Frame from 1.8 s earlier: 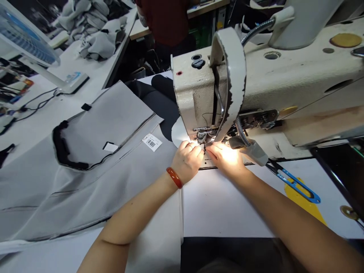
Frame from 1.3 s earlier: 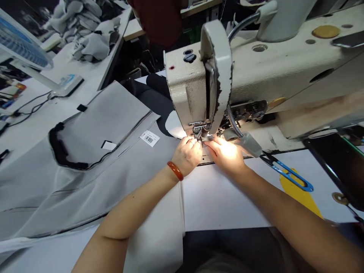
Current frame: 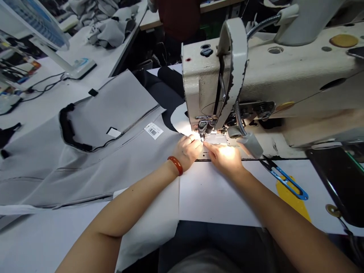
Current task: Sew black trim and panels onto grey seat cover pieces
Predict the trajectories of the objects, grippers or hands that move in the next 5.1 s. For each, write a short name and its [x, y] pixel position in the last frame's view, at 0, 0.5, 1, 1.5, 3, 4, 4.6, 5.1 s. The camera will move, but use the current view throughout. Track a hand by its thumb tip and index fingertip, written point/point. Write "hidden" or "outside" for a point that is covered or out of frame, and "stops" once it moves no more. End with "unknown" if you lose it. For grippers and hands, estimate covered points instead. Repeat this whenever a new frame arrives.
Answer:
grey and black seat cover: [114, 152] [116, 149] [117, 149] [113, 150] [61, 166] [61, 178] [68, 178] [57, 179]
right hand: [212, 150]/[205, 144] [211, 149]/[204, 141] [211, 150]/[204, 142] [210, 149]/[204, 142] [145, 167]/[138, 166] [130, 220]/[122, 217] [158, 136]/[150, 133] [147, 170]/[141, 164]

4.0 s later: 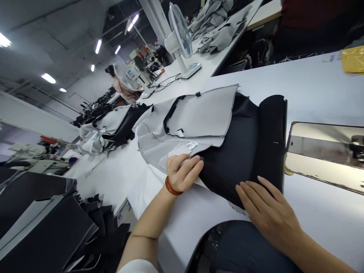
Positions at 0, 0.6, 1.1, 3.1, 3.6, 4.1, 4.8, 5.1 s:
grey and black seat cover: [202, 136] [196, 139] [185, 137] [217, 117] [212, 128] [216, 137] [226, 133] [224, 135]
left hand: [191, 166]/[198, 167] [249, 149]/[245, 150] [159, 162]/[166, 162] [305, 160]/[303, 164] [297, 144]/[307, 146] [338, 149]/[338, 153] [340, 156]/[335, 158] [346, 156]/[339, 157]
right hand: [249, 195]/[234, 189] [283, 131]/[266, 125] [251, 160]/[241, 152] [313, 183]/[301, 161] [309, 164]/[297, 172] [356, 167]/[340, 171] outside/[350, 172] outside/[355, 175]

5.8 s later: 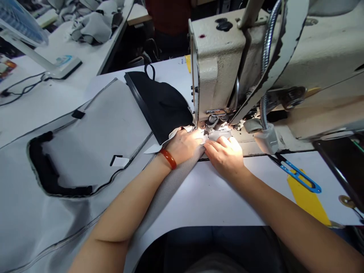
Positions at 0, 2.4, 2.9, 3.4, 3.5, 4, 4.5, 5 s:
grey and black seat cover: [94, 167] [85, 183] hidden outside outside [52, 165] [81, 191] [89, 173]
left hand: [199, 141]/[200, 144] [189, 219]/[194, 208] unknown

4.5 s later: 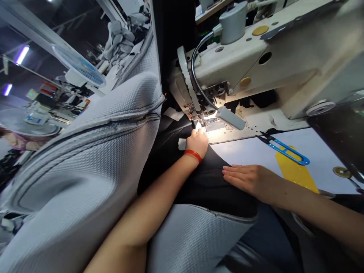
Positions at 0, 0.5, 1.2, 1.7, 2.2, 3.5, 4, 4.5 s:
grey and black seat cover: [125, 155] [128, 146] [134, 146] [135, 145] [136, 133] [124, 111] [130, 115] [134, 119]
right hand: [236, 178]/[225, 180] [235, 158]/[226, 163] [216, 162]/[205, 159] [204, 176]/[194, 169] [198, 174]/[191, 167] unknown

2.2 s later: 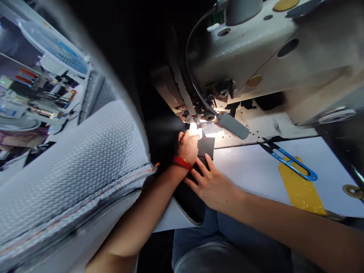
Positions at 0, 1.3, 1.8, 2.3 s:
grey and black seat cover: [119, 136] [105, 109] [113, 114] [119, 118]

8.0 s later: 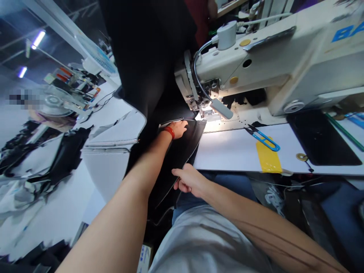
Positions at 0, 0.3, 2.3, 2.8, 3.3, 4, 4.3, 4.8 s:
grey and black seat cover: [145, 125] [143, 122] [140, 127] [138, 127] [144, 130] [151, 122] [157, 133] [163, 134]
left hand: [184, 129]/[185, 125] [184, 125]/[186, 127] [197, 124]/[199, 123] [195, 135]/[201, 122] [199, 129]/[201, 119] [198, 120]/[198, 115] [203, 126]/[201, 122] [199, 164]/[197, 150]
right hand: [172, 172]/[170, 176] [168, 175]/[167, 173] [180, 173]/[180, 174] [186, 177]/[187, 185] [198, 169]/[198, 179] [200, 157]/[199, 162] [198, 166]/[195, 167] [194, 184]/[190, 190]

